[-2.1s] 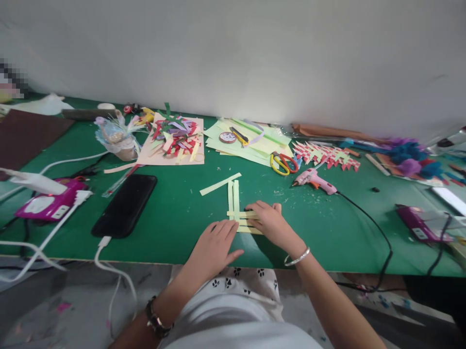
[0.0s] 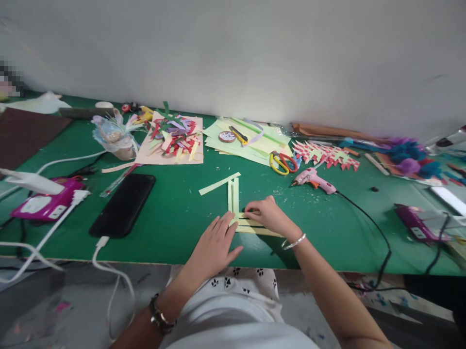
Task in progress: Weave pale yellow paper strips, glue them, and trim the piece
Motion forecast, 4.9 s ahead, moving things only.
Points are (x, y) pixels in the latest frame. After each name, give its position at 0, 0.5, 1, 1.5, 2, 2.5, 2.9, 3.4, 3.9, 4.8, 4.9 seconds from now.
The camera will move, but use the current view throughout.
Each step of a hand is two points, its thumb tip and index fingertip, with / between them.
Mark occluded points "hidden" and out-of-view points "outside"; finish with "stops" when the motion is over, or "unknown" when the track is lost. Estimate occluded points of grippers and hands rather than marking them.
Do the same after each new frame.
folded pale green paper strip: (219, 183) (219, 183) (219, 183) (219, 183) (219, 183) (219, 183) (219, 183) (219, 183) (219, 183) (241, 178) (242, 179)
left hand: (241, 246)/(237, 225) (241, 246)/(238, 225) (238, 239)/(238, 224) (233, 233)/(236, 225) (229, 237)/(234, 232) (226, 238)/(234, 235) (226, 240)/(233, 235) (228, 241)/(234, 235) (238, 253)/(238, 229) (235, 229)/(235, 229) (235, 230)/(234, 231)
right hand: (242, 213)/(246, 217) (243, 212)/(247, 219) (247, 215)/(250, 220) (240, 232)/(237, 225) (239, 229)/(238, 229) (237, 229)/(237, 227) (238, 229)/(236, 228) (241, 228)/(236, 223) (237, 214)/(235, 217) (259, 189)/(254, 184) (261, 201)/(255, 197)

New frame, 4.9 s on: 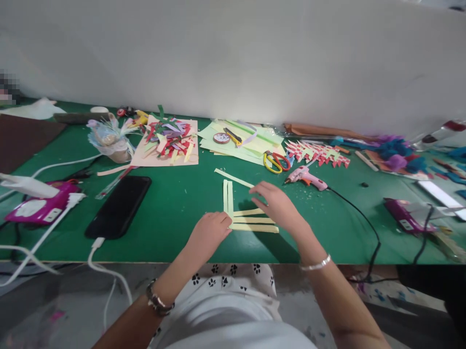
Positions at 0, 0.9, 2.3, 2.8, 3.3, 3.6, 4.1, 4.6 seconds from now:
left hand: (229, 228)/(229, 229) (230, 225)/(227, 231) (233, 219)/(229, 227) (231, 219)/(232, 220) (231, 219)/(234, 221) (232, 221)/(234, 219) (232, 219)/(230, 216) (229, 215)/(228, 220)
right hand: (254, 198)/(249, 195) (267, 227)/(261, 225) (267, 218)/(263, 216) (262, 220)/(261, 219) (261, 219)/(259, 216) (264, 214)/(261, 211) (227, 211)/(219, 208) (259, 212)/(256, 202)

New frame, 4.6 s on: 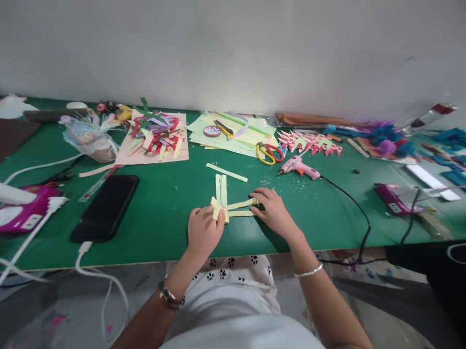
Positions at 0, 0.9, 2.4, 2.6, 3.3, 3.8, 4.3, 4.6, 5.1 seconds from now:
woven pale yellow paper strips: (228, 207) (227, 208) (220, 203) (220, 204) (223, 207) (222, 207) stops
folded pale green paper strip: (226, 173) (226, 173) (226, 173) (226, 173) (226, 172) (229, 171) (243, 182) (238, 210) (236, 218)
right hand: (253, 205)/(250, 196) (244, 195)/(244, 189) (228, 207)/(227, 209) (226, 208)/(227, 209) (236, 189)/(231, 186) (241, 179)/(237, 179) (241, 192)/(242, 196) (243, 217)/(240, 218) (241, 225)/(233, 226)

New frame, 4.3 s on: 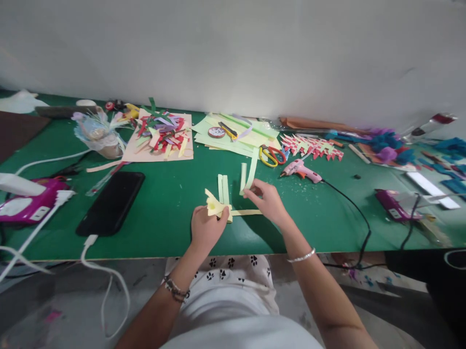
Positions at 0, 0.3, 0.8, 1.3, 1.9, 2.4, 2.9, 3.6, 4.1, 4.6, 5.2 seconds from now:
woven pale yellow paper strips: (223, 207) (221, 207) (222, 207) (222, 207) (226, 207) (231, 208) (232, 209) stops
folded pale green paper strip: (247, 182) (241, 209) (239, 217) (235, 215) (234, 218) (235, 220) stops
left hand: (225, 207)/(224, 209) (225, 207)/(224, 208) (226, 207)/(224, 208) (229, 206)/(223, 208) (231, 210)/(228, 212) (229, 211)/(228, 212) (233, 213)/(233, 211) (234, 214)/(236, 209) (235, 221)/(234, 219) (232, 220)/(232, 219) (231, 218)/(233, 218)
right hand: (244, 192)/(246, 196) (246, 216)/(242, 218) (244, 224)/(236, 224) (237, 227)/(232, 228) (238, 231)/(231, 230) (238, 231)/(231, 231) (238, 232)/(231, 233) (238, 232)/(232, 234) (237, 231)/(234, 231) (235, 235)/(233, 233) (240, 234)/(239, 237)

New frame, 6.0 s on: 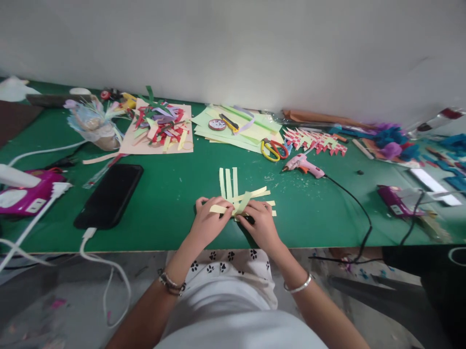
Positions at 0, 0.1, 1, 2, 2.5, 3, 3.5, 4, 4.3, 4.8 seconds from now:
folded pale green paper strip: (240, 203) (240, 200) (237, 200) (238, 194) stops
left hand: (230, 207)/(232, 213) (231, 206)/(234, 208) (234, 206)/(233, 204) (228, 197)/(233, 202) (229, 198)/(234, 202) (229, 198)/(234, 201) (230, 214)/(231, 199) stops

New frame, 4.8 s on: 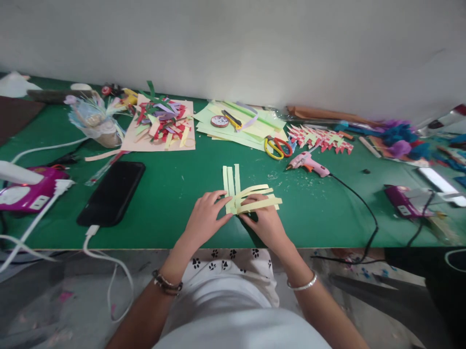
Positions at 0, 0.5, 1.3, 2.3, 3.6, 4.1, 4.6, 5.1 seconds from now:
left hand: (231, 213)/(232, 199) (231, 213)/(235, 204) (232, 214)/(236, 208) (231, 213)/(237, 206) (231, 213)/(237, 205) (238, 231)/(244, 218) stops
right hand: (242, 213)/(239, 211) (243, 213)/(239, 213) (242, 215)/(238, 211) (247, 213)/(248, 213) (268, 202)/(266, 202) (246, 182)/(237, 175) (244, 179)/(233, 170) (243, 177)/(233, 173)

